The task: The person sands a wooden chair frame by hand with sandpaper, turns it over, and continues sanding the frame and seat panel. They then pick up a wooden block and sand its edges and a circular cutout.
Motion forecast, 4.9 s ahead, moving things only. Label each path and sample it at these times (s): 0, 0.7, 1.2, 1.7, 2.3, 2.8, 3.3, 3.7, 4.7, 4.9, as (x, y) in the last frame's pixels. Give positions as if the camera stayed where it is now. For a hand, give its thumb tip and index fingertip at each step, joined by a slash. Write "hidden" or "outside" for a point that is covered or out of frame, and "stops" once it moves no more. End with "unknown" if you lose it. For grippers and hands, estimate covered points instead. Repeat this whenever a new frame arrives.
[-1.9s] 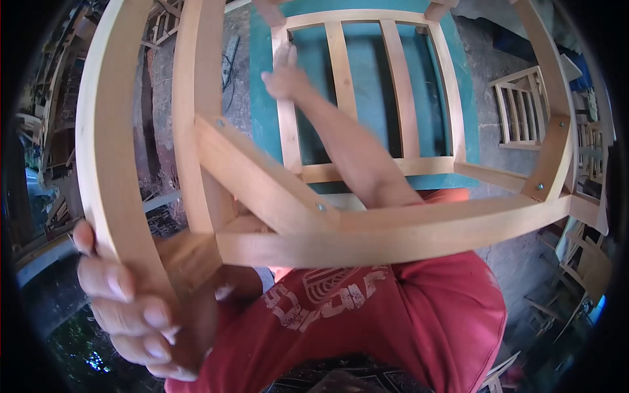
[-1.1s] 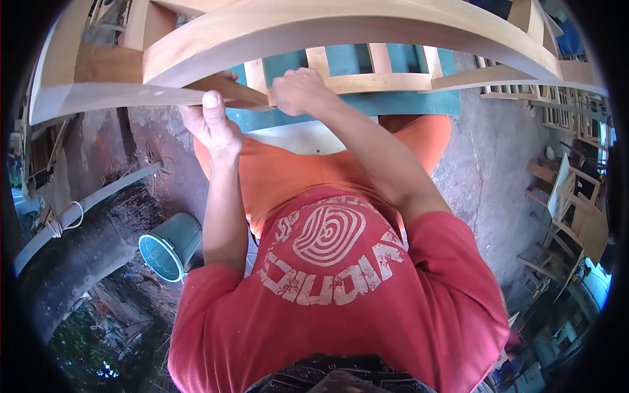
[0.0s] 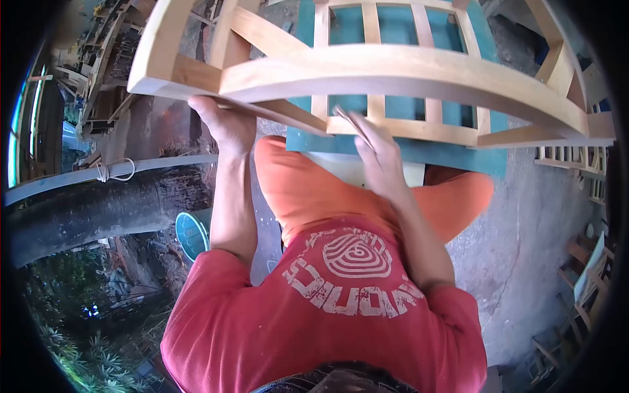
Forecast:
folded piece of sandpaper: (352, 124) (293, 120) (319, 124) (320, 120) (319, 118) (312, 115) (302, 110) (320, 118) (177, 42) (194, 50)
left hand: (181, 104)/(231, 53) (123, 64)/(143, 20) (139, 99)/(140, 61) (131, 90)/(125, 68) (126, 73)/(140, 17) (119, 76)/(141, 27) (198, 65)/(141, 46) (218, 67)/(129, 38) (92, 117)/(104, 53) (99, 83)/(135, 11)
right hand: (359, 139)/(355, 115) (294, 121)/(283, 104) (321, 132)/(314, 124) (325, 134)/(315, 119) (324, 124)/(314, 110) (316, 125)/(305, 104) (304, 113)/(293, 96) (327, 126)/(317, 114) (179, 59)/(205, 59) (192, 78)/(224, 79)

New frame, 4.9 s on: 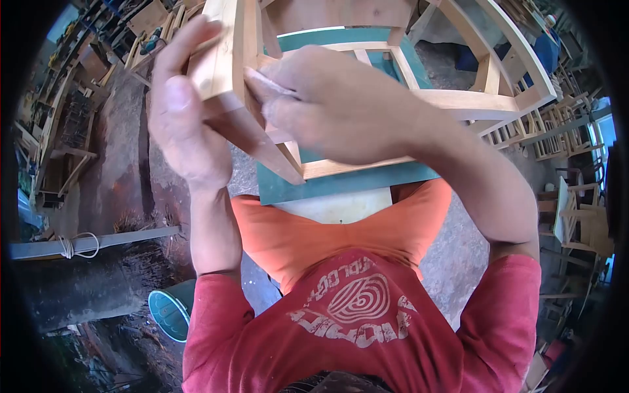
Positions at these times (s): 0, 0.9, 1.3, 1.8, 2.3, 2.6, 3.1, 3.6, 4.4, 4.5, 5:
folded piece of sandpaper: (265, 84) (266, 86) (270, 92) (270, 89) (280, 92) (274, 94) (284, 105) (270, 100) (272, 92) (274, 105) (291, 102)
left hand: (165, 83)/(190, 25) (184, 72)/(197, 44) (185, 72)/(199, 45) (183, 77)/(197, 46) (163, 114)/(187, 76) (139, 111)/(189, 59) (125, 142)/(187, 77) (95, 131)/(205, 60) (92, 120)/(215, 50) (118, 129)/(200, 79) (131, 106)/(209, 77)
right hand: (271, 108)/(287, 116) (272, 116)/(262, 112) (284, 98)/(277, 105) (289, 108)/(291, 114) (298, 108)/(287, 106) (291, 122)/(273, 103) (299, 120)/(272, 101) (301, 110)/(267, 90) (307, 100)/(272, 82) (305, 114)/(272, 99) (307, 112)/(276, 98)

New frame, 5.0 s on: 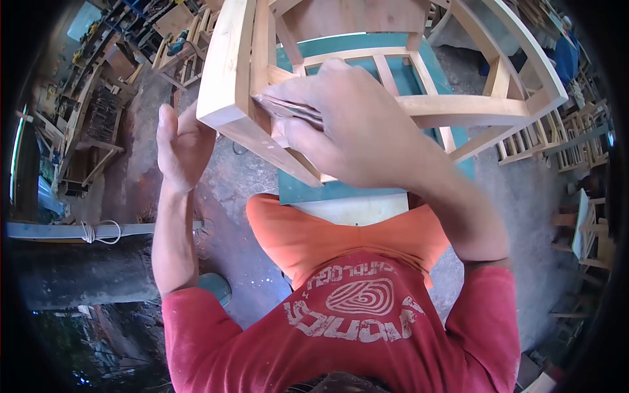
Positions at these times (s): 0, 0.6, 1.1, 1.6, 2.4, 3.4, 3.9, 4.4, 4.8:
folded piece of sandpaper: (289, 110) (271, 113) (282, 105) (289, 112) (250, 26) outside (176, 59) outside (219, 47)
left hand: (154, 112)/(224, 86) (127, 99)/(230, 69) (145, 115)/(227, 88) (177, 93)/(191, 64) (204, 89)/(203, 48) (204, 90)/(198, 71) (199, 94)/(196, 75) (200, 93)/(184, 84) (206, 89)/(194, 81)
right hand: (302, 119)/(276, 107) (281, 112)/(267, 98) (295, 110)/(286, 109) (270, 88)/(261, 89) outside/(219, 2) outside (173, 62)/(204, 88) outside (187, 8)/(202, 26)

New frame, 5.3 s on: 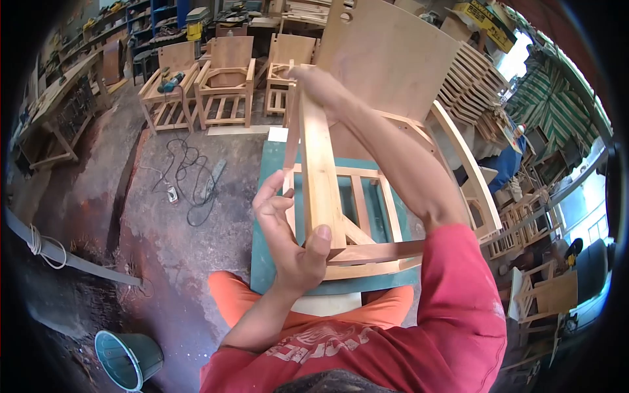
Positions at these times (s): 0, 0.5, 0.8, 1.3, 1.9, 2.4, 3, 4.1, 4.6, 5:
folded piece of sandpaper: (298, 73) (330, 159) (306, 64) (353, 189) (494, 249) (477, 260) (526, 231) (336, 172) (320, 116) (475, 188)
left hand: (325, 226)/(287, 197) (324, 226)/(289, 202) (324, 225)/(289, 195) (289, 207)/(278, 178) (328, 146)/(335, 157) (321, 142)/(315, 152) (344, 255)/(329, 217) (301, 261)/(327, 222) (314, 260)/(331, 223) (379, 260)/(354, 240)
right hand: (287, 75)/(289, 78) (301, 119)/(294, 129) (295, 53)/(294, 62) (353, 213)/(349, 171) (490, 252)/(503, 236) (477, 264)/(482, 256) (523, 235)/(529, 223) (318, 208)/(341, 168) (298, 127)/(297, 136) (469, 198)/(475, 182)

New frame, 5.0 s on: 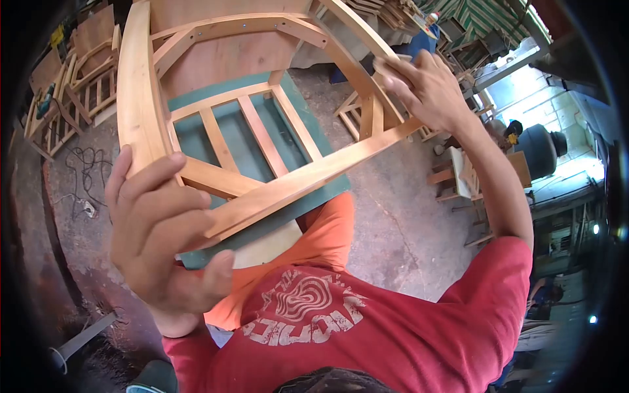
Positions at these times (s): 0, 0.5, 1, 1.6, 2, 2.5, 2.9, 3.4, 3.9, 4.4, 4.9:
folded piece of sandpaper: (391, 71) (398, 62) (396, 98) (326, 1) (409, 78) outside (399, 72) outside (389, 83) (377, 50) outside
left hand: (239, 247)/(197, 219) (213, 238)/(194, 230) (202, 245)/(190, 233) (209, 244)/(193, 231) (218, 262)/(211, 232) (208, 245)/(195, 239) (208, 241)/(203, 234) (207, 239)/(199, 237) (182, 238)/(187, 213) (205, 237)/(200, 217) (212, 236)/(204, 232)
right hand: (386, 85)/(390, 64) (397, 81)/(395, 52) (402, 105)/(404, 98) (326, 4)/outside (403, 94)/(409, 53) (317, 1)/outside (392, 84)/(401, 72) (322, 6)/outside (400, 97)/(407, 88) (383, 68)/(394, 43) (318, 4)/outside

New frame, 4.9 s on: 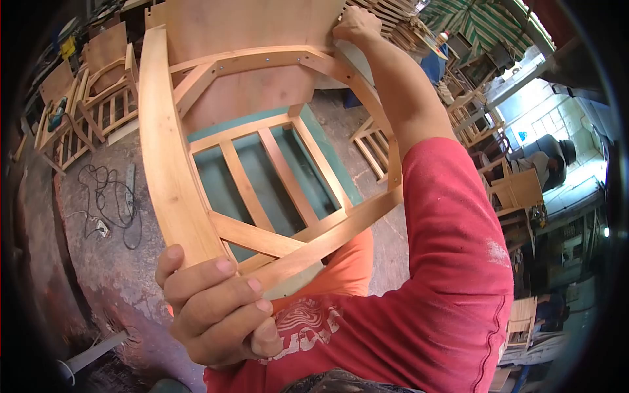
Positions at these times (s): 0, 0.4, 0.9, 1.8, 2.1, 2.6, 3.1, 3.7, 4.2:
folded piece of sandpaper: (339, 24) (352, 44) (472, 186) (449, 171) (438, 173) (436, 163) (432, 158) (435, 154) (428, 155)
left hand: (275, 318)/(262, 309) (270, 319)/(257, 306) (422, 301)/(440, 280) (444, 184)/(440, 158) (435, 180)/(435, 159) (440, 170)/(434, 169) (437, 165)/(430, 161) (438, 164)/(433, 160) (436, 171)/(425, 163)
right hand: (341, 36)/(348, 26) (357, 51)/(369, 46) (474, 208)/(470, 186) (492, 198)/(490, 182) (474, 175)/(472, 158) (474, 177)/(460, 146) (464, 181)/(455, 154) (462, 181)/(454, 155) (459, 183)/(450, 159)

